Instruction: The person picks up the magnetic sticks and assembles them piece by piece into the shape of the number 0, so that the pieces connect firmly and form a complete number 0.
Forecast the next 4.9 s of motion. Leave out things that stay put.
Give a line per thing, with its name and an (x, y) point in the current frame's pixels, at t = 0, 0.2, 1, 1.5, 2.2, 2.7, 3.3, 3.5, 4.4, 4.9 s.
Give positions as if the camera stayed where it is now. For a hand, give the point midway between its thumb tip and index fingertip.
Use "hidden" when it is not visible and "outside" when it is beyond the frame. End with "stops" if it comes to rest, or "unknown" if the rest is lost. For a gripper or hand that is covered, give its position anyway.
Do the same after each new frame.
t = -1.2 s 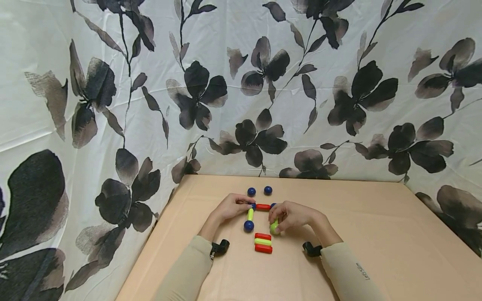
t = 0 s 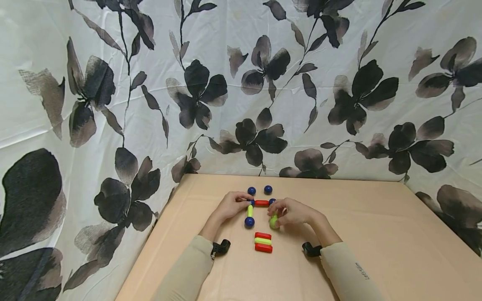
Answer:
red magnetic stick: (263, 236) (263, 236) (263, 236) (261, 233) (260, 212) (261, 202) (264, 202) (268, 202) (280, 219) (282, 228)
right hand: (270, 221) (269, 215) (259, 235) (257, 236) (255, 215) (259, 211) (266, 206) (267, 207) (273, 221) (275, 231)

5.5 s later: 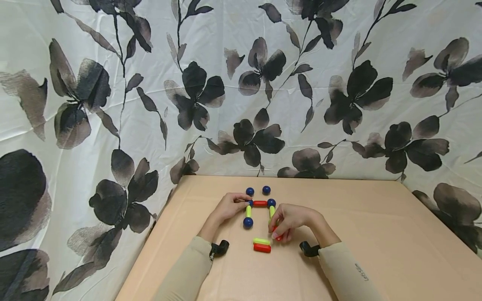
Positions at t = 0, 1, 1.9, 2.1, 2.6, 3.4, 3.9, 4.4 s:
left hand: (249, 203) (249, 203) (248, 203) (248, 203) (248, 202) (251, 206) (260, 222) (263, 238)
right hand: (270, 237) (272, 240) (270, 212) (268, 215) stops

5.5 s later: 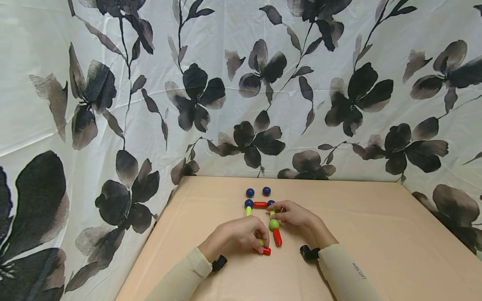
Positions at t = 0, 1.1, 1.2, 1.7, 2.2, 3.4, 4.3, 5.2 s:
lime green magnetic stick: (261, 242) hidden hidden (251, 227) (247, 233) stops
left hand: (263, 252) (264, 246) (264, 240) (254, 235) (248, 243) (252, 239) (249, 204) (248, 204)
right hand: (268, 216) (268, 216) (268, 216) (268, 216) (268, 216) (268, 215) (267, 216) (271, 192)

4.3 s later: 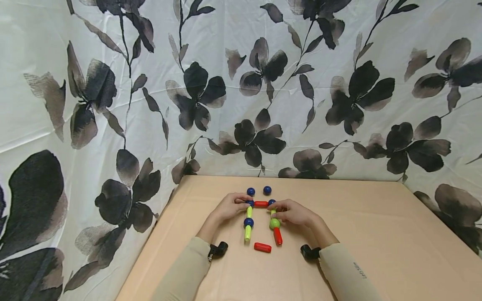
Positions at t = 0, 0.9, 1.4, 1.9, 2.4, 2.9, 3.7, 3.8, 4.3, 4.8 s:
blue magnetic ball: (267, 191) (267, 191) (267, 191) (267, 190) (267, 191) (270, 189) (272, 201) (272, 206) (276, 217) (280, 231)
right hand: (268, 215) (272, 191) (268, 187) (263, 188) (263, 192) (266, 190) (268, 203) (269, 209) (272, 221) (277, 235)

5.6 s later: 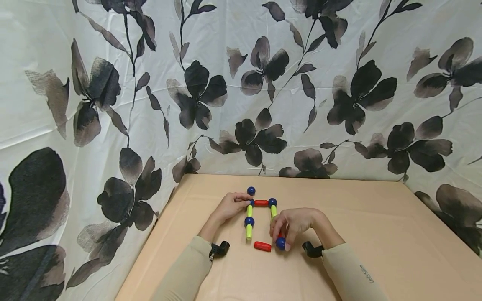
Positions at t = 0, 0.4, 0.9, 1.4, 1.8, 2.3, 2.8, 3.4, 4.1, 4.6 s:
left hand: (250, 201) (250, 201) (249, 202) (248, 202) (248, 202) (248, 201) (248, 201) (248, 200) (253, 188) (255, 192)
right hand: (278, 248) (279, 248) (276, 249) (273, 250) (267, 229) (267, 214) stops

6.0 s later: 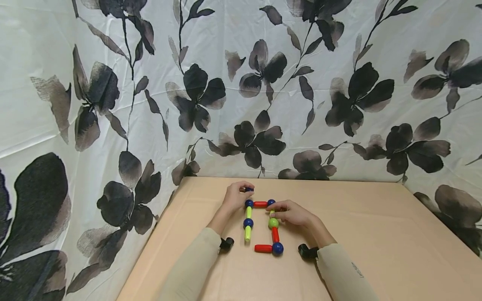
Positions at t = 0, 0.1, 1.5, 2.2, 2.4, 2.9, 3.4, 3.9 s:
blue magnetic ball: (248, 190) (248, 190) (256, 221) (255, 233) (255, 237) (252, 244) (251, 244) (251, 248)
left hand: (252, 191) (253, 191) (257, 223) (257, 234) (258, 238) (252, 248) stops

